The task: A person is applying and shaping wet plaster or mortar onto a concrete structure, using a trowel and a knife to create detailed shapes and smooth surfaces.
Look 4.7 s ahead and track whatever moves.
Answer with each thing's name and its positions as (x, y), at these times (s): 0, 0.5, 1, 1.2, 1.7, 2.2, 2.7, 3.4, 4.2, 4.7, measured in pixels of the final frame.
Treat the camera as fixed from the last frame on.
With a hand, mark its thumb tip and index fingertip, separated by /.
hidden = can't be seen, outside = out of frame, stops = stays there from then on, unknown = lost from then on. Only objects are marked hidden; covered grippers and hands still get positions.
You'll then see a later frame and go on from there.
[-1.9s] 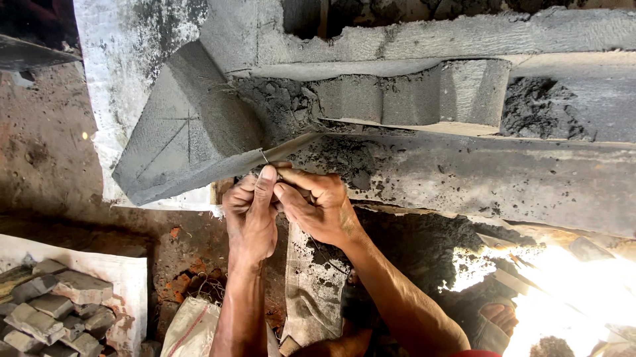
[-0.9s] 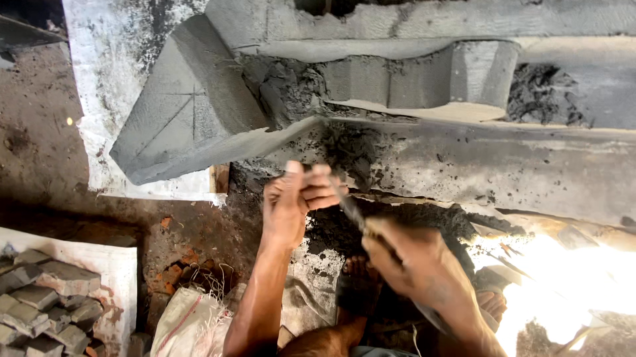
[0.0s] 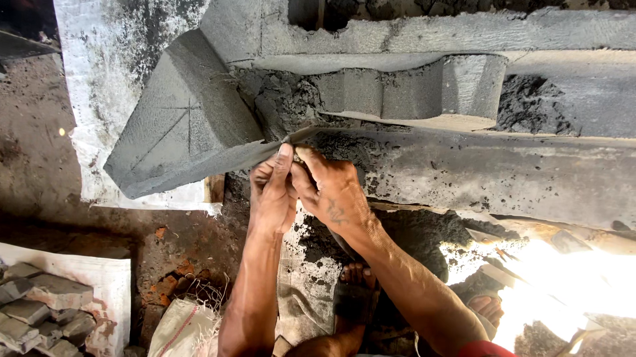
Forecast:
double-ended metal carving knife: (309, 178) (370, 243) (299, 190) (297, 181) (310, 172) (319, 167) (311, 197) (323, 171) (306, 187) (334, 210)
left hand: (285, 155)/(304, 160) (306, 184)/(333, 189) (281, 177)/(298, 184) (281, 168)/(298, 181) (294, 150)/(307, 161) (309, 148)/(321, 160) (299, 176)/(315, 182) (314, 145)/(327, 153) (294, 166)/(309, 170) (320, 163)/(333, 165)
right hand: (294, 171)/(289, 148) (349, 240)/(346, 228) (287, 191)/(288, 177) (290, 184)/(291, 172) (299, 169)/(302, 152) (317, 173)/(320, 160) (304, 201)/(304, 194) (323, 169)/(321, 166) (299, 184)/(302, 178) (331, 211)/(328, 205)

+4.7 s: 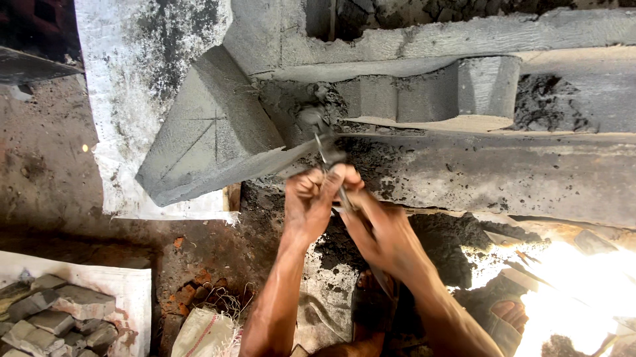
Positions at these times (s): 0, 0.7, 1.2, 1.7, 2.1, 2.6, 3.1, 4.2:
double-ended metal carving knife: (352, 213) (337, 181) (350, 211) (327, 185) (337, 177) (367, 202) (349, 177) (346, 174)
left hand: (337, 168)/(349, 170) (321, 159)/(337, 167) (337, 166)/(346, 180) (313, 169)/(328, 183) (331, 149)/(340, 175) (362, 169)/(382, 174) (342, 148)/(357, 156) (336, 146)/(351, 148)
right hand: (349, 214)/(346, 209) (330, 167)/(332, 156) (349, 214)/(344, 206) (323, 183)/(322, 174) (335, 166)/(334, 161) (363, 209)/(365, 195) (348, 176)/(345, 152) (344, 174)/(344, 161)

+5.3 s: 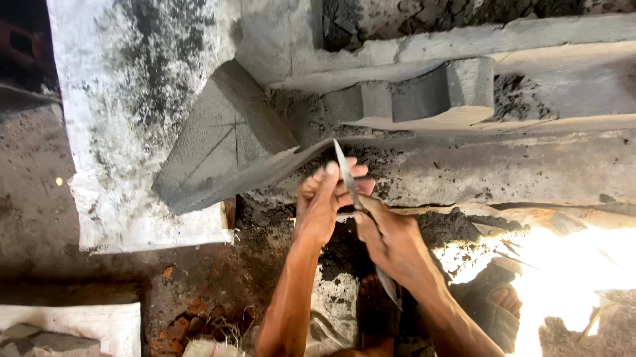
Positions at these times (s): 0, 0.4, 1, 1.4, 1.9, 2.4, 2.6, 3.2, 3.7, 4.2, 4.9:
double-ended metal carving knife: (365, 216) (335, 172) (355, 200) (357, 171) (361, 217) (333, 175) (337, 171) (364, 198) (362, 206) (349, 169) (335, 182)
left hand: (332, 166)/(355, 164) (319, 158)/(332, 158) (337, 156)/(352, 157) (354, 145)/(360, 169) (333, 157)/(352, 156) (322, 158)/(337, 153) (328, 149)/(340, 150) (338, 159)/(360, 163) (336, 155)/(355, 158) (337, 154)/(351, 150) (322, 160)/(338, 178)
right hand: (360, 218)/(353, 201) (333, 174)/(329, 162) (356, 204)/(350, 197) (353, 176)/(351, 163) (357, 208)/(353, 200) (331, 173)/(330, 166) (331, 165)/(331, 158) (358, 197)/(356, 190) (357, 203)/(356, 193) (347, 169)/(347, 158) (333, 183)/(329, 178)

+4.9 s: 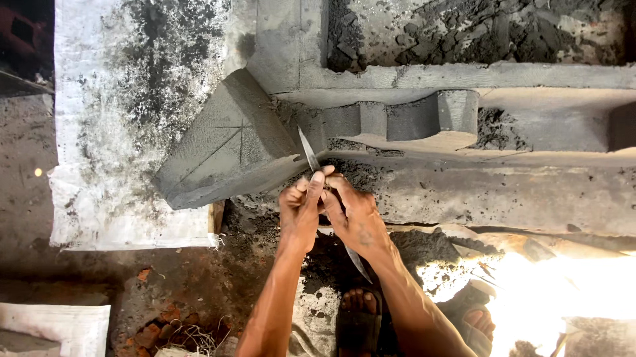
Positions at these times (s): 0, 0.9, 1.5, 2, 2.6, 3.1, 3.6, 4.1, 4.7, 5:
double-ended metal carving knife: (329, 193) hidden hidden outside outside hidden hidden hidden outside outside
left hand: (319, 171)/(332, 190) (354, 212)/(349, 201) (390, 295)/(374, 297) (461, 274)/(439, 282) (566, 308)/(514, 277) outside/(566, 334) outside/(535, 320) (553, 340)/(524, 316) outside outside
right hand: (327, 194)/(324, 190) (410, 257)/(413, 256) outside outside outside outside outside outside outside outside

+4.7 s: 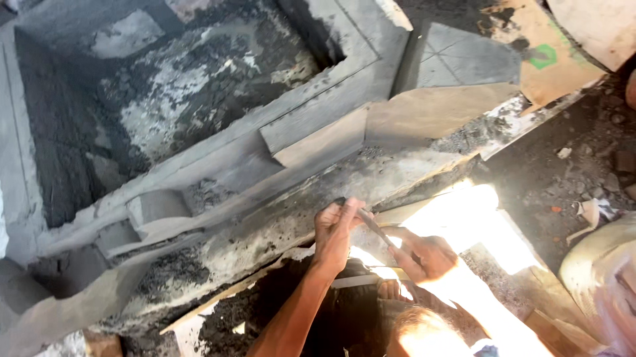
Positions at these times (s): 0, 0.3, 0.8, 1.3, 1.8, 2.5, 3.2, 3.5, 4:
double-ended metal carving knife: (397, 250) (402, 218) (418, 204) (425, 151) (427, 132) (400, 129) (415, 126) (409, 116) (408, 123)
left hand: (355, 199)/(366, 205) (389, 187)/(390, 192) (383, 146)/(398, 150) (435, 125)/(436, 131) (438, 103)/(438, 114) (405, 101)/(408, 113) (426, 102)/(418, 129) (411, 102)/(415, 120) (409, 101)/(414, 120)
right hand: (398, 244)/(391, 231) (401, 227)/(396, 202) (411, 204)/(405, 181) (426, 152)/(429, 127) (422, 131)/(427, 107) (396, 131)/(401, 114) (410, 124)/(418, 100) (399, 119)/(408, 98) (395, 123)/(404, 103)

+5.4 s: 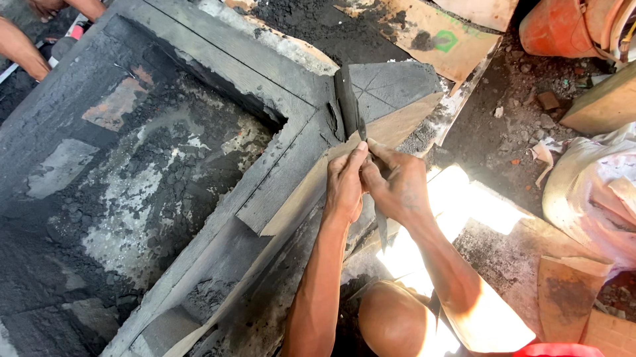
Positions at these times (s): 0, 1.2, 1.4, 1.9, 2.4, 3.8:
double-ended metal carving knife: (371, 161) (359, 170) (369, 167) (361, 180) (389, 205) (401, 212)
left hand: (365, 148)/(372, 164) (358, 151)/(372, 157) (359, 154)/(368, 161) (350, 159)/(371, 158) (373, 180)/(385, 170) (385, 188)/(398, 186)
right hand: (365, 168)/(363, 144) (355, 178)/(357, 171) (365, 177)/(364, 157) (363, 193)/(363, 185) (379, 209)/(373, 191) (393, 218)/(385, 198)

